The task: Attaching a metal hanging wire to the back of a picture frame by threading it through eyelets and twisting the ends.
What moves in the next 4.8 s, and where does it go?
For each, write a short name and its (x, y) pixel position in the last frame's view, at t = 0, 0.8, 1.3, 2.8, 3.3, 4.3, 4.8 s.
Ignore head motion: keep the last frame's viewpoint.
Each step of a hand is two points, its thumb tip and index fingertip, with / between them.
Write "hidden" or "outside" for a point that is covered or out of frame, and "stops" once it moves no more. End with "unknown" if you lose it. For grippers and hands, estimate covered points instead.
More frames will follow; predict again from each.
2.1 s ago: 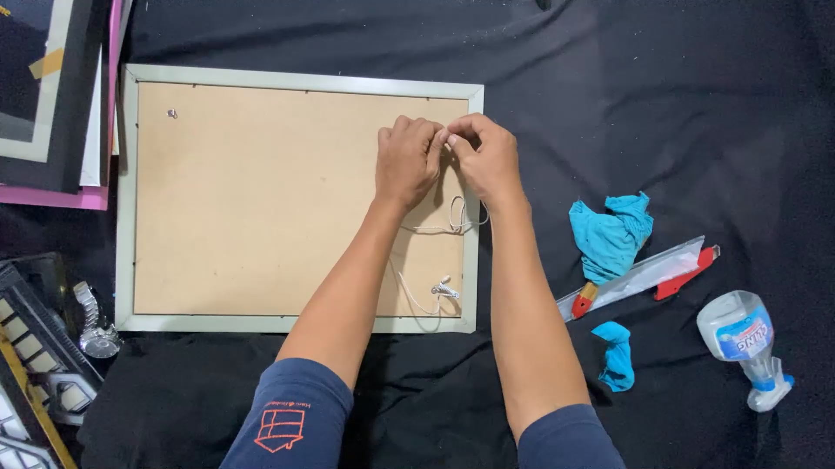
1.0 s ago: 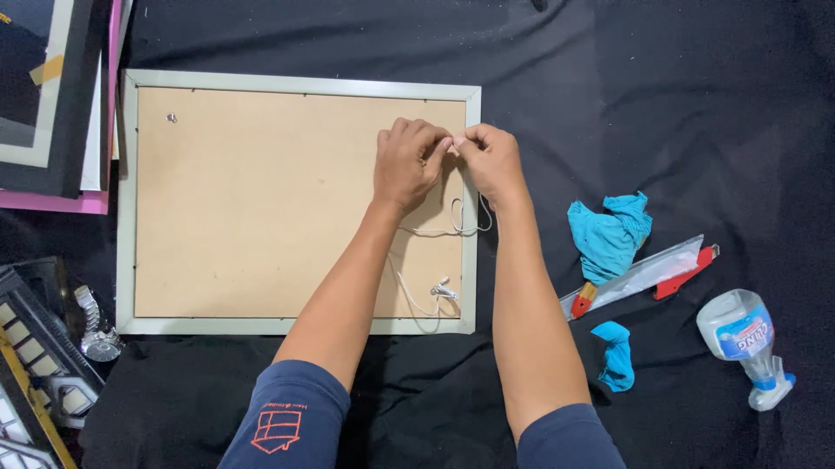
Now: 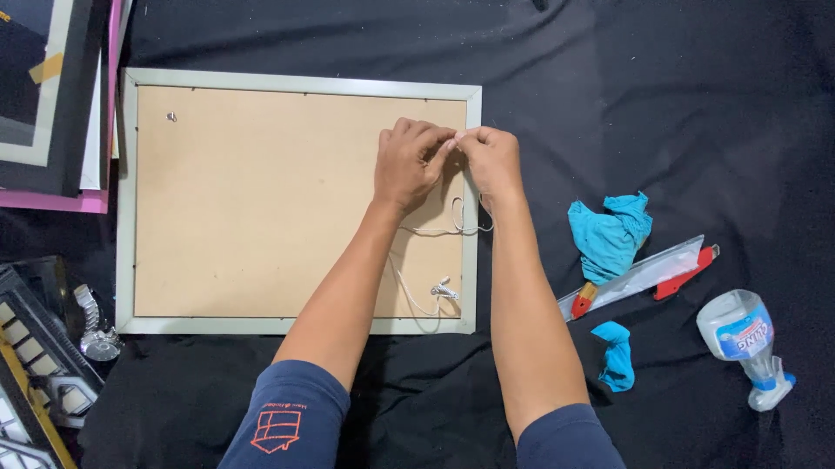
white hanging wire: (446, 232) (447, 232) (448, 233) (435, 226) (431, 227) (436, 225) (440, 208)
left hand: (456, 142)/(454, 135) (453, 142)/(454, 122) (443, 132)/(439, 144) (445, 134)/(439, 136) (437, 132)/(439, 123) (428, 125)/(429, 131) (427, 160)/(441, 160)
right hand: (460, 137)/(453, 140) (460, 137)/(454, 139) (448, 144)/(447, 139) (453, 142)/(456, 141) (451, 140)/(454, 140) (441, 145)/(452, 132) (445, 138)/(441, 134)

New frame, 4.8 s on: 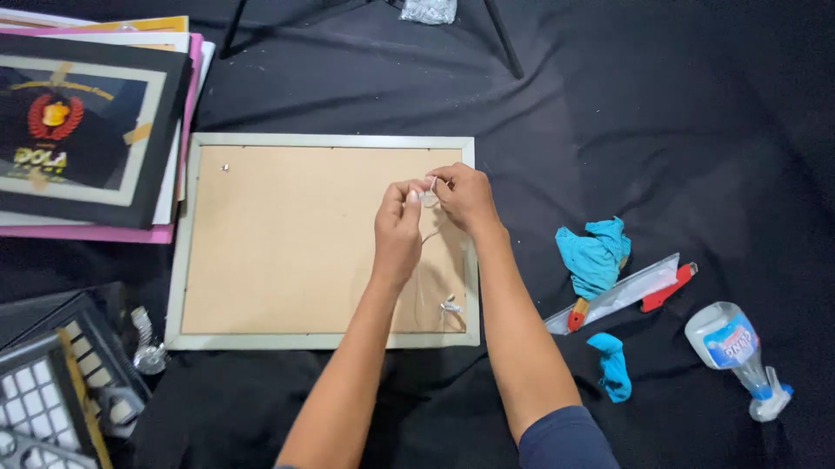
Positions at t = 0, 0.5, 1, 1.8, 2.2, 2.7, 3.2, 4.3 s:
white hanging wire: (427, 236) (410, 281) (400, 319) (435, 334) (427, 345) (428, 312) (450, 306) (437, 260)
left hand: (412, 193)/(424, 193) (388, 300)/(397, 292) (431, 321)/(426, 303) (426, 296)/(421, 295) (399, 311)/(425, 310) (419, 321)/(433, 321) (442, 342)/(451, 339) (441, 247)/(440, 249)
right hand: (431, 179)/(427, 175) (419, 282)/(423, 294) (380, 397)/(382, 401) (426, 444)/(433, 456) (419, 443)/(418, 449) (443, 304)/(439, 297) (448, 245)/(447, 234) (446, 261)/(436, 256)

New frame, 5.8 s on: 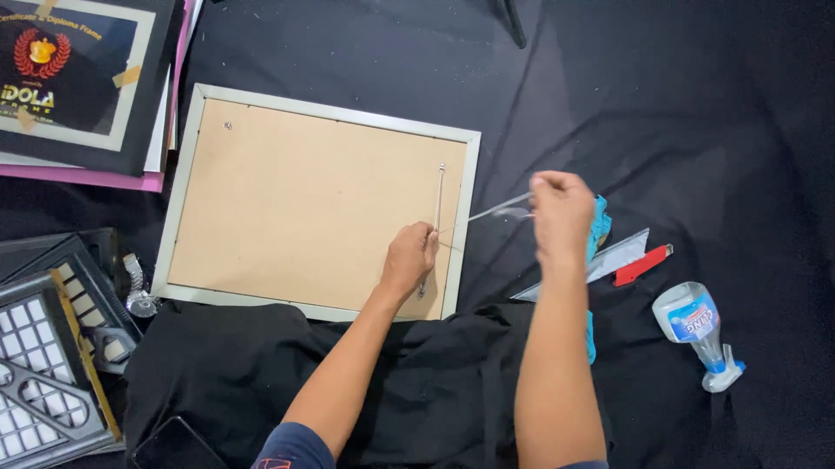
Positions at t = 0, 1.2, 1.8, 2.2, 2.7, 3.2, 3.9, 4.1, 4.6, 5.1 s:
right hand: (536, 182)/(537, 176) (441, 206)/(433, 212) (433, 226)/(434, 231) (441, 239)/(442, 241) (453, 240)/(455, 245) (452, 187)/(446, 197) (454, 202)/(462, 220) (497, 215)/(511, 235) (448, 233)/(446, 220) (441, 229)/(438, 232)

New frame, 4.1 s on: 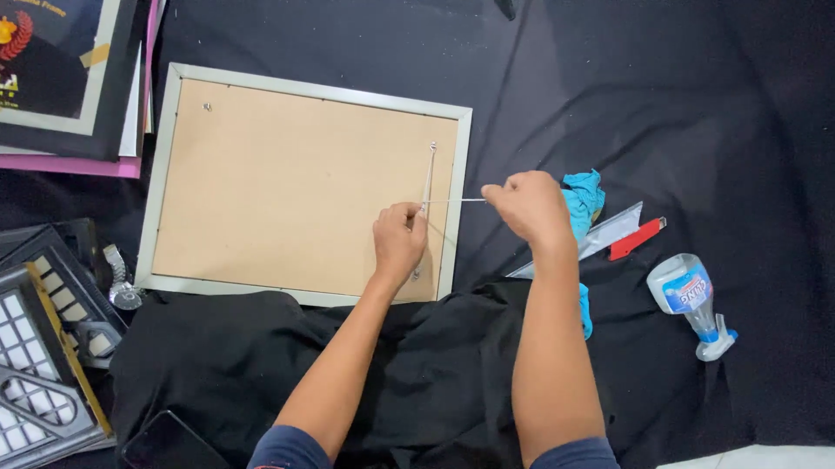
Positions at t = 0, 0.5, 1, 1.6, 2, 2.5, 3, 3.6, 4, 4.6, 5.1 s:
right hand: (492, 192)/(507, 212) (442, 213)/(439, 200) (435, 210)/(432, 213) (437, 175)/(430, 181) (434, 173)/(429, 181) (475, 206)/(480, 217) (450, 205)/(442, 191) (438, 202)/(434, 205) (436, 175)/(429, 182) (430, 169)/(431, 184) (449, 156)/(448, 115)

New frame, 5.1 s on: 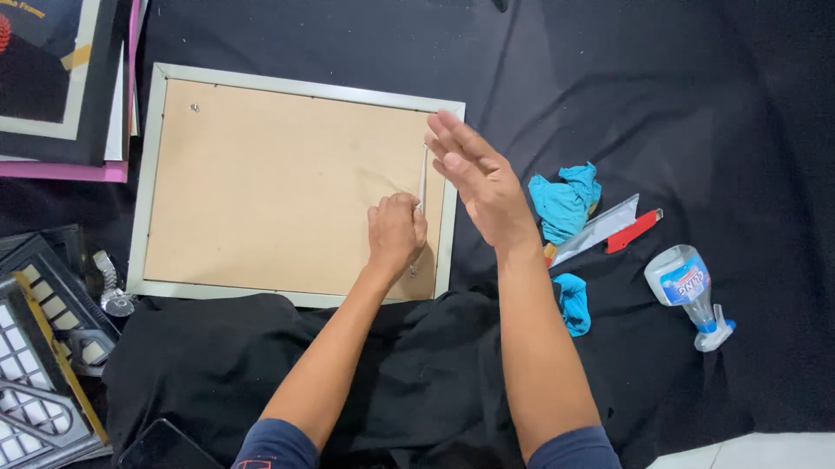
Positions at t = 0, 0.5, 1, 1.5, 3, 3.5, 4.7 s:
right hand: (443, 155)/(441, 112) (426, 209)/(423, 200) (431, 188)/(427, 196) (431, 169)/(426, 176) (433, 198)/(430, 203) (442, 186)/(438, 191) (444, 175)/(432, 155)

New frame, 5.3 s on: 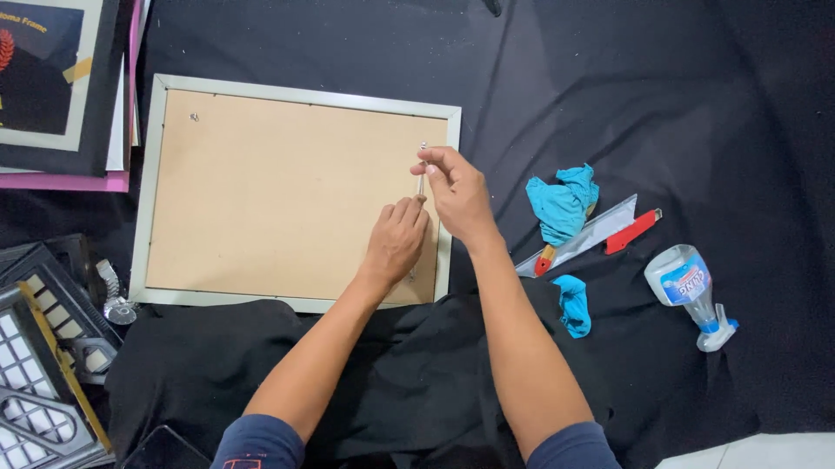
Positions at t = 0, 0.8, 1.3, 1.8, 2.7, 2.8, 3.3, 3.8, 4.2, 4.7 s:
right hand: (433, 168)/(418, 154) (443, 169)/(439, 134) (424, 211)/(420, 201) (423, 204)/(419, 203) (426, 201)/(424, 211) (423, 197)/(421, 208) (431, 178)/(423, 182) (424, 176)/(426, 189) (448, 168)/(457, 187) (441, 191)/(435, 172)

